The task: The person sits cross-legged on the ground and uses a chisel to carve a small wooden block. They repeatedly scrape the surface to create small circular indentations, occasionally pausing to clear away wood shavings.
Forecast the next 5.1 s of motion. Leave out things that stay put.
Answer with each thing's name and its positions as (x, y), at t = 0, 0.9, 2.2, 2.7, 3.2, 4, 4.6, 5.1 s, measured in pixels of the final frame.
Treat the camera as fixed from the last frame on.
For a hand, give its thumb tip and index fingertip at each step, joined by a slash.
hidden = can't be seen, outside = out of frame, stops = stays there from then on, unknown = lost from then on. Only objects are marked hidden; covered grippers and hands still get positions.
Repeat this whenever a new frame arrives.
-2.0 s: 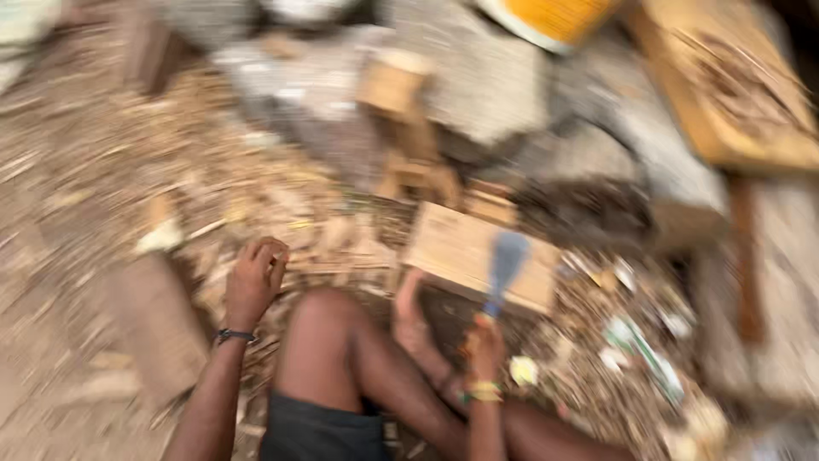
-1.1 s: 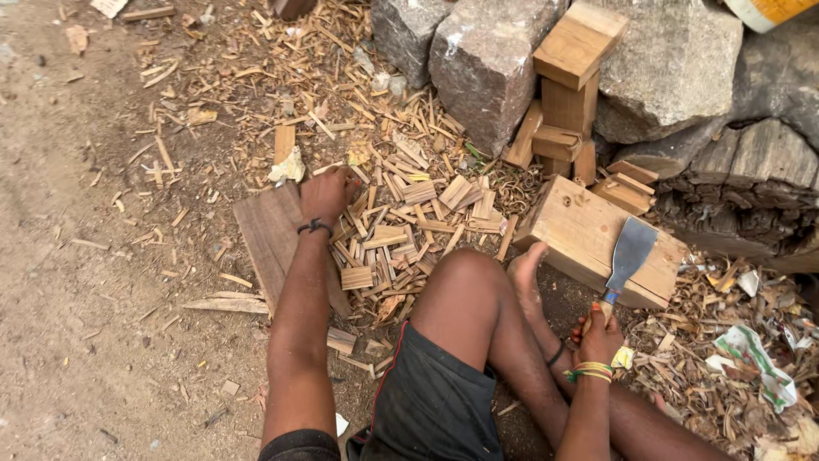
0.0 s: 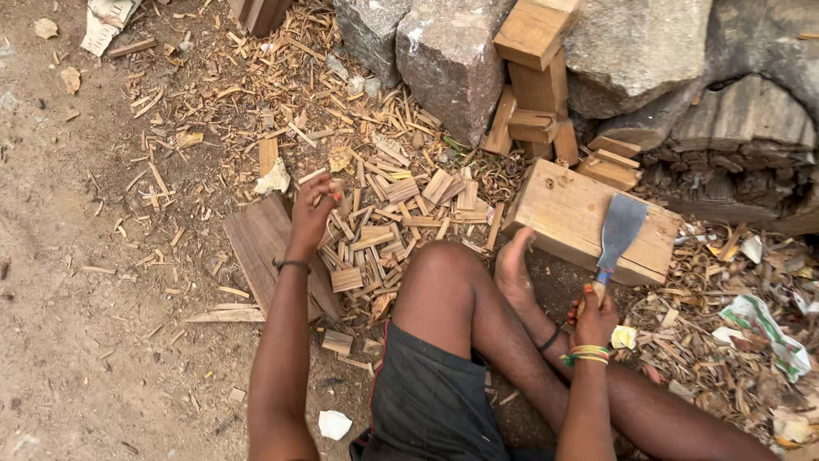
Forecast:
wide-bladed chisel with wooden handle: (608, 262) (605, 278) (614, 293) (605, 289) (605, 291) (613, 304) (608, 301) (606, 302)
small thin wooden stick: (314, 177) hidden (607, 216) (611, 208) (618, 198) (630, 182) stops
left hand: (337, 193)/(337, 190) (315, 274)/(306, 249) (586, 209)/(594, 209) (589, 223)/(597, 195) (591, 225)/(597, 209) (661, 315)/(652, 297) (659, 303)/(645, 289) (657, 305)/(640, 291)
right hand: (589, 286)/(585, 294) (590, 299)/(588, 304) (600, 326)/(593, 327) (588, 318)/(584, 324) (587, 318)/(583, 321) (618, 329)/(597, 333) stops

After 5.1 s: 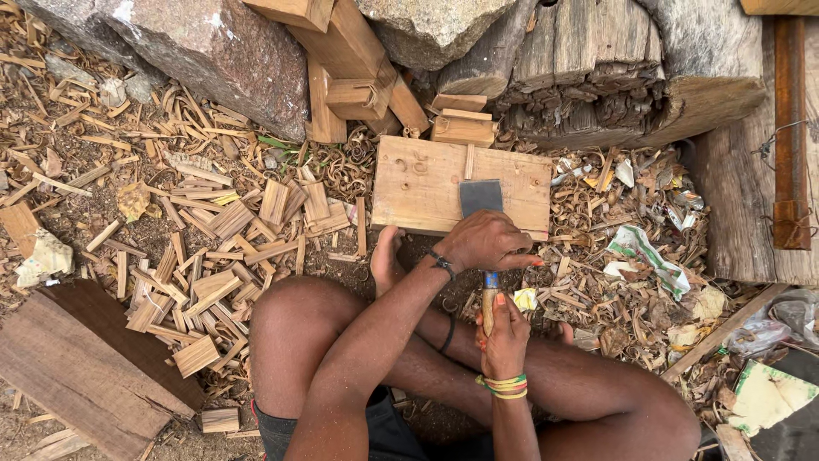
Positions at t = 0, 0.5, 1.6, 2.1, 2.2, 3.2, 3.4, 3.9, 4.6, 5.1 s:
wide-bladed chisel with wooden handle: (490, 270) (487, 268) (480, 256) (478, 231) (481, 233) (513, 276) (509, 276) (508, 273) (499, 271) (492, 271)
left hand: (537, 267)/(521, 250) (537, 264)/(515, 249) (531, 248)/(505, 236) (532, 224)/(506, 211) (533, 225)/(507, 210) (473, 196)/(469, 171) (476, 196)/(472, 173) (484, 200)/(478, 149) (548, 274)/(531, 260) (542, 267)/(512, 260)
right hand: (502, 294)/(484, 303) (504, 293)/(484, 300) (489, 282)/(470, 291) (488, 260)/(472, 270) (488, 262)/(472, 273) (522, 311)/(507, 314) (517, 310)/(501, 313) (517, 306)/(501, 310) (511, 300)/(491, 305) (506, 296)/(480, 299)

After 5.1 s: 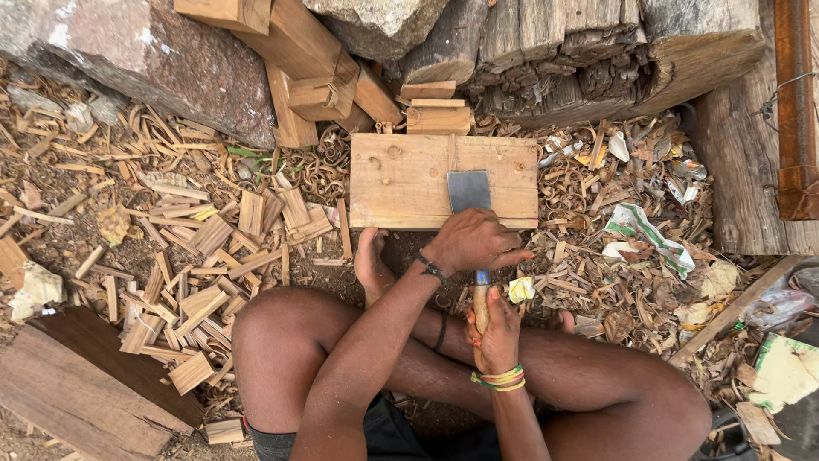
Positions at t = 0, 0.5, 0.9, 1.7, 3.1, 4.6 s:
wide-bladed chisel with wooden handle: (480, 264) (479, 264) (478, 264) (478, 263) (468, 255) (497, 252)
left hand: (530, 257)/(499, 251) (528, 257)/(495, 252) (530, 261)/(494, 251) (529, 265)/(495, 249) (517, 238)/(501, 228) (547, 248)/(535, 229)
right hand: (496, 289)/(471, 293) (498, 288)/(470, 292) (498, 287)/(470, 292) (498, 285)/(469, 290) (478, 281)/(460, 292) (514, 277)/(493, 284)

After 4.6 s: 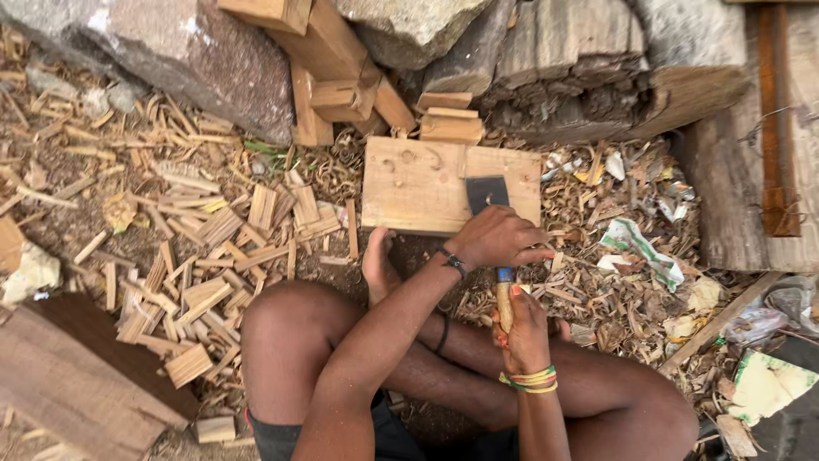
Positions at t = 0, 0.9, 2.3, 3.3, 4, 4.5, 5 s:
wide-bladed chisel with wooden handle: (502, 262) (492, 265) (486, 246) (474, 230) (506, 259) (502, 270) (503, 269)
left hand: (551, 259)/(539, 241) (538, 255)/(511, 248) (539, 235)/(510, 229) (526, 208)/(497, 210) (465, 194)/(463, 159) (468, 196)/(464, 159) (464, 189)/(465, 168)
right hand: (517, 286)/(496, 293) (506, 289)/(484, 300) (500, 270)/(478, 278) (482, 259)/(466, 267) (506, 287)/(494, 297) (502, 304)/(493, 308) (508, 307)/(495, 302)

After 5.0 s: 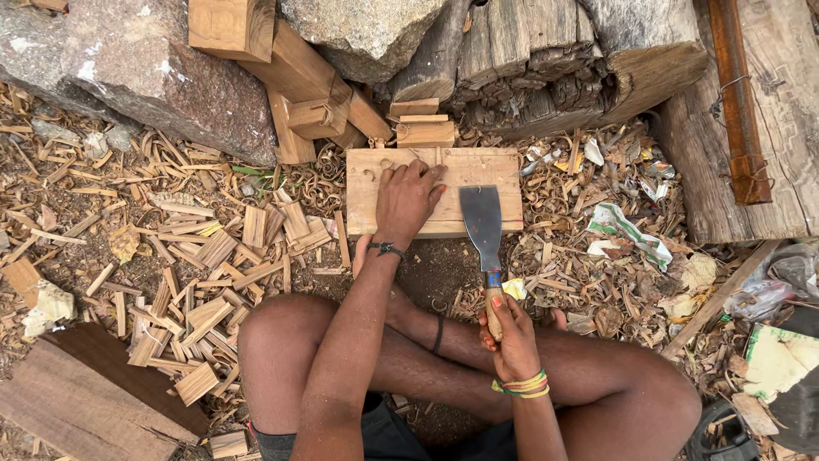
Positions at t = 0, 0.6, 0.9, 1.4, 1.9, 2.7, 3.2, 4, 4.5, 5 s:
wide-bladed chisel with wooden handle: (490, 262) (490, 265) (481, 267) (478, 265) (476, 263) (474, 264) (465, 258) (461, 230) (492, 260) (492, 261)
left hand: (443, 188)/(442, 168) (484, 213)/(473, 164) (521, 261)/(512, 243) (517, 251)/(502, 245) (516, 247)/(498, 240) (512, 249)/(492, 241) (505, 240)/(486, 235) (490, 215)/(482, 204) (450, 201)/(441, 172) (454, 195)/(451, 167)
right hand: (498, 300)/(485, 297) (498, 295)/(485, 297) (496, 292)/(481, 297) (495, 289)/(478, 298) (489, 289)/(473, 298) (490, 288)/(474, 299) (475, 284)/(462, 296) (475, 248)/(458, 256) (502, 289)/(487, 294) (502, 290)/(487, 295)

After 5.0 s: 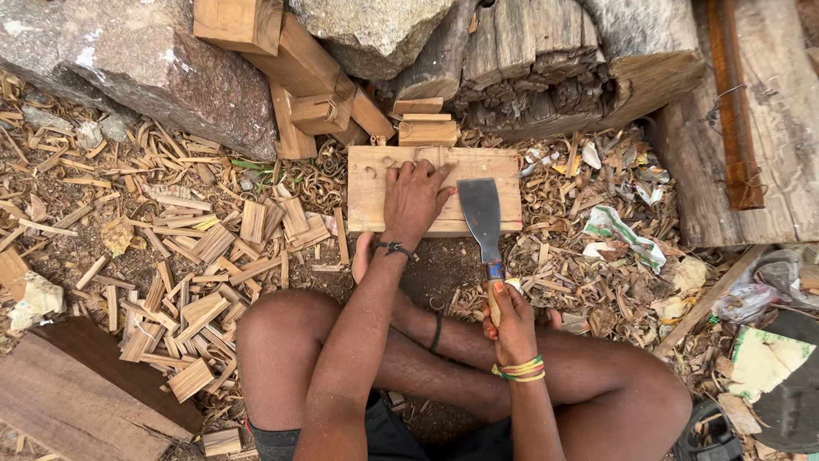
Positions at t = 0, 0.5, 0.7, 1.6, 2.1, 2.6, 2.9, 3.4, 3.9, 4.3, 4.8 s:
wide-bladed chisel with wooden handle: (490, 256) (490, 257) (486, 254) (466, 252) (461, 239) (461, 231) (544, 222) (520, 242) (473, 241) (474, 234) (466, 213)
small thin wooden stick: (443, 159) (443, 157) (441, 158) (441, 158) (441, 158) (438, 159) (436, 159) (433, 160) (408, 176) (576, 23) hidden
left hand: (454, 190)/(451, 163) (458, 191)/(444, 147) (504, 233)/(502, 189) (504, 228)/(495, 226) (502, 214)/(485, 213) (496, 208)/(487, 202) (481, 218)/(468, 191) (432, 166)/(423, 166) (407, 188)/(408, 180) (555, 48)/(547, 37) outside
right hand: (500, 285)/(485, 290) (504, 286)/(490, 290) (502, 286)/(484, 296) (479, 283)/(463, 290) (469, 275)/(455, 275) (471, 259)/(454, 264) (548, 263)/(522, 259) (523, 273)/(508, 278) (477, 276)/(468, 279) (474, 270)/(464, 279) (464, 252)/(456, 257)

